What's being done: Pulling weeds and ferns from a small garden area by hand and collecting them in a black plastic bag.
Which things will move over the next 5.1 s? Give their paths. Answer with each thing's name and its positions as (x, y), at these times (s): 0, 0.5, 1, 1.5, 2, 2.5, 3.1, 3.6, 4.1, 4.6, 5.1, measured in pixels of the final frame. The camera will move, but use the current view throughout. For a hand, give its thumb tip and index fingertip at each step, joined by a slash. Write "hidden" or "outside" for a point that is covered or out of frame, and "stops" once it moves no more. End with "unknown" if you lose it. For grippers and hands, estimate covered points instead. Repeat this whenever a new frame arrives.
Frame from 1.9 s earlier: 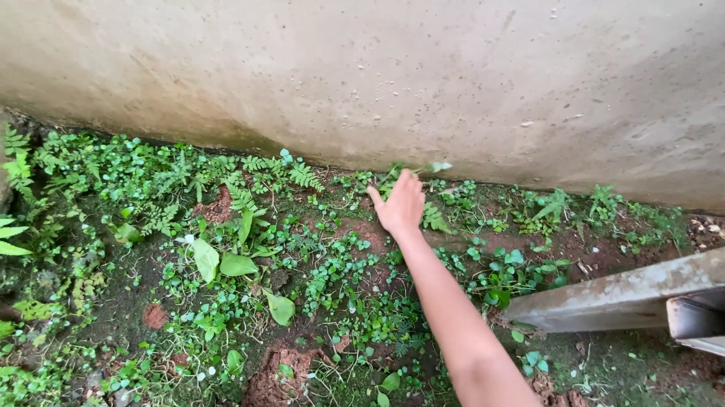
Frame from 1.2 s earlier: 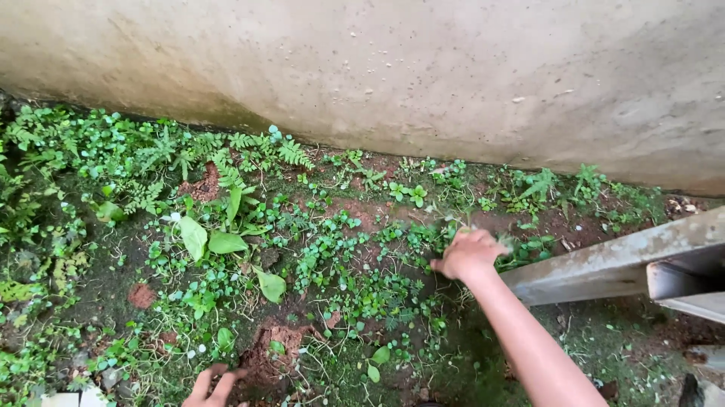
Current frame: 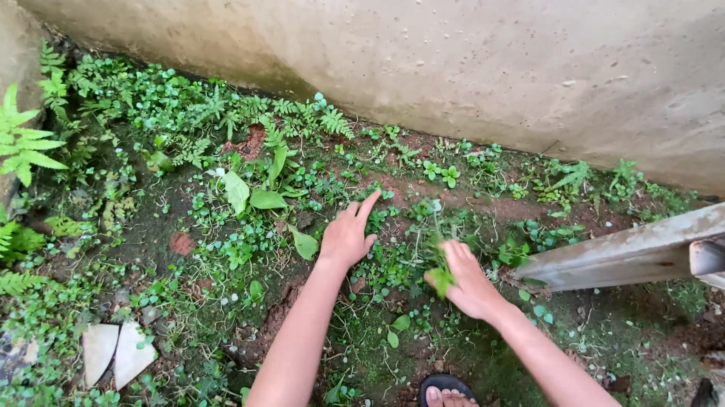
bunch of broad-leaved weeds and ferns: (436, 258) (395, 265) (405, 262) (362, 292) (369, 284) (386, 275) (349, 218) (273, 175) (285, 173) (316, 188) (338, 172)
left hand: (373, 237)/(375, 193) (367, 257)/(372, 256) (377, 280)/(374, 268) (349, 295)/(363, 306) (348, 314)/(327, 290) (332, 267)/(314, 239) (299, 242)/(294, 224) (254, 225)/(240, 213) (280, 208)/(265, 193) (302, 218)/(303, 205) (337, 233)/(322, 207)
right hand: (420, 282)/(433, 255) (398, 277)/(399, 251) (398, 280)/(408, 249) (384, 309)/(362, 285) (377, 311)/(378, 264) (402, 280)/(389, 262) (364, 233)/(354, 203) (248, 222)/(293, 159) (277, 188)/(293, 185) (306, 210)/(323, 202) (316, 179)/(329, 181)

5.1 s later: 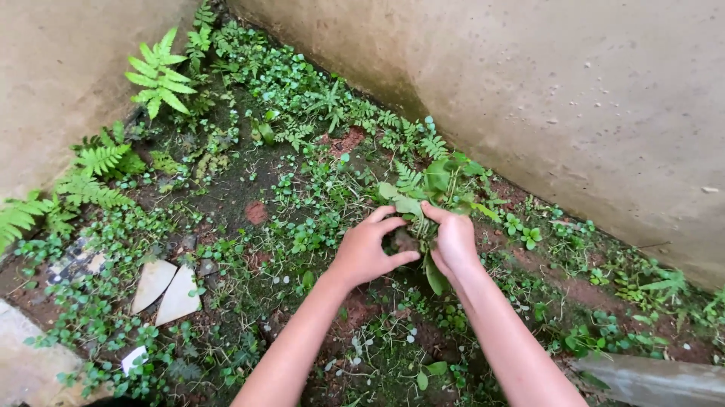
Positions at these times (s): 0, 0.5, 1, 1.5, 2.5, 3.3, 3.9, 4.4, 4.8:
bunch of broad-leaved weeds and ferns: (435, 198) (494, 192) (402, 209) (404, 182) (409, 164) outside outside hidden hidden
left hand: (417, 257)/(407, 225) (355, 269)/(353, 252) (357, 220)/(330, 187) (341, 191)/(334, 206) (341, 146)/(342, 152) outside outside outside (295, 266)/(289, 240)
right hand: (414, 198)/(420, 203) (487, 175)/(483, 177) (404, 235)/(414, 218) (373, 194)/(398, 170) (377, 181)/(417, 180) outside outside (276, 274)/(254, 262) (310, 249)/(302, 216)

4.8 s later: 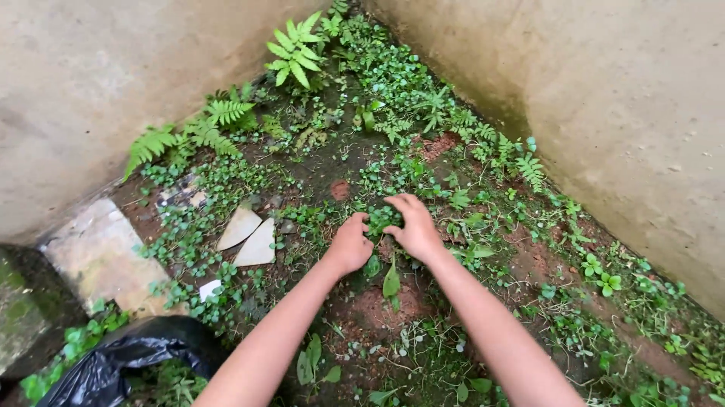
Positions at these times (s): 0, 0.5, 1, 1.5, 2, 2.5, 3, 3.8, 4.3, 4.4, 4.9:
handful of small leafy weeds: (383, 218) (398, 207) (410, 177) (404, 166) (399, 203) (371, 170) (380, 188) (344, 206) (322, 234) (331, 244) (322, 265)
left hand: (368, 243)/(366, 219) (359, 240)/(360, 217) (394, 214)/(394, 180) (382, 195)/(380, 194) (353, 220)/(353, 202) (347, 186)/(349, 161) (335, 231)/(306, 212) (313, 247)/(291, 248) (308, 234)/(311, 231) (315, 243)/(322, 238) (285, 260)/(292, 234)
right hand: (384, 231)/(385, 199) (402, 203)/(396, 199) (413, 191)/(417, 180) (401, 190)/(409, 145) (398, 211)/(391, 203) (377, 176)/(376, 160) (387, 198)/(376, 190) (343, 224)/(335, 194) (342, 249)/(324, 240) (345, 261)/(331, 253) (318, 273)/(336, 242)

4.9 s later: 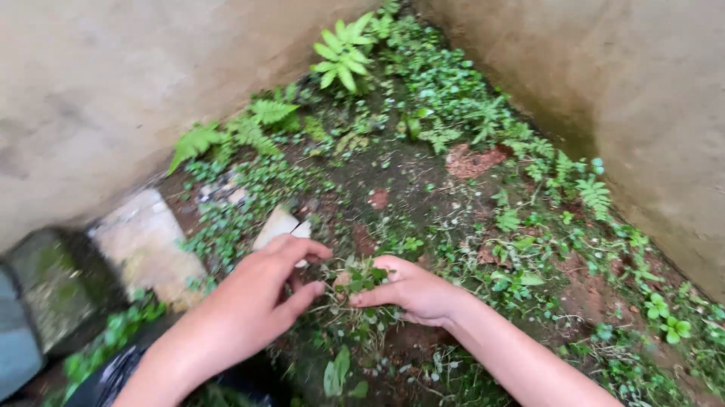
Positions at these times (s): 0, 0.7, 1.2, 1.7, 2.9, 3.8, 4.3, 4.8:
handful of small leafy weeds: (357, 288) outside hidden hidden hidden hidden hidden hidden
handful of small weeds and stems: hidden hidden hidden hidden (558, 264) (485, 279) (465, 288) (503, 333)
left hand: (323, 288)/(331, 257) outside outside (399, 323)/(403, 302) (487, 268)/(502, 247) (431, 286)/(441, 260) (451, 283)/(461, 266) (444, 279)/(453, 266)
right hand: (354, 300)/(372, 262) outside outside (510, 291)/(541, 254) (567, 272)/(542, 252) (474, 284)/(483, 292) (465, 312)/(463, 306) (503, 340)/(498, 331)

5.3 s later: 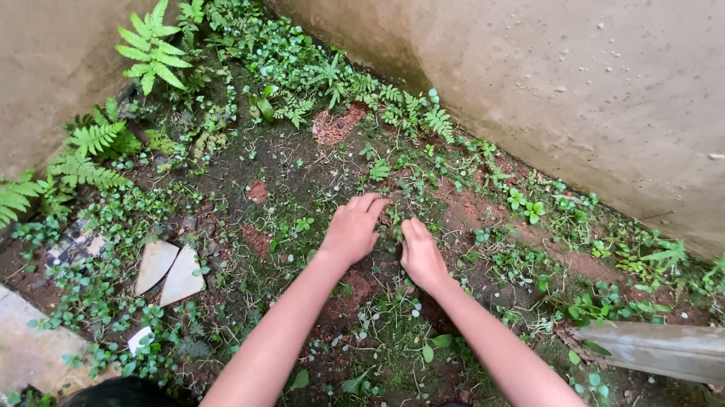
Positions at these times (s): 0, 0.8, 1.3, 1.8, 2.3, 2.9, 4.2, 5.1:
handful of small weeds and stems: (398, 228) (437, 237) (398, 294) (449, 286) (374, 338) (450, 335) (492, 238) (490, 284)
left hand: (374, 236)/(386, 204) (383, 213)/(381, 213) (353, 218)/(364, 213) (355, 317)/(374, 301) (372, 359)/(375, 347) (337, 389)/(357, 357) (381, 325)/(378, 333) (434, 279)/(435, 268)
right hand: (407, 241)/(402, 236) (435, 258)/(432, 225) (405, 312)/(393, 295) (427, 290)/(459, 261) (399, 348)/(372, 339) (434, 370)/(452, 337) (472, 245)/(502, 215) (492, 291)/(490, 275)

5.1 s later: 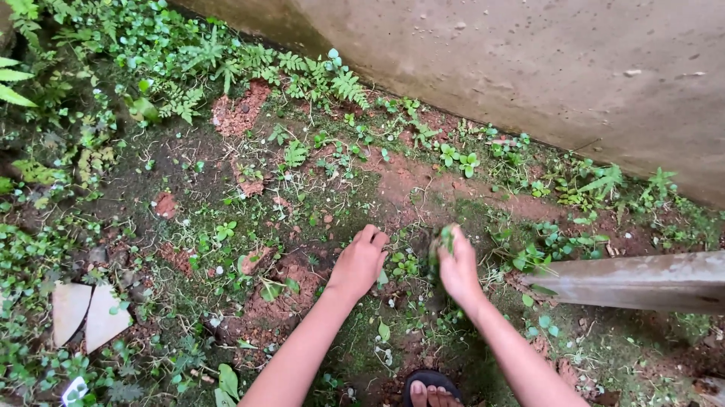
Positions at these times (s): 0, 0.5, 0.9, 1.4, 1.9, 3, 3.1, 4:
handful of small weeds and stems: (442, 246) (392, 255) (459, 270) (445, 314) (392, 311) outside outside hidden
left hand: (383, 256)/(382, 245) (381, 255)/(383, 251) (399, 262)/(397, 248) (387, 276)/(398, 264) (371, 309)/(382, 308) outside outside outside
right hand: (442, 256)/(437, 241) (389, 273)/(387, 252) (445, 288)/(453, 268) (449, 331)/(451, 292) (396, 331)/(373, 289) outside outside (237, 307)/(219, 302)

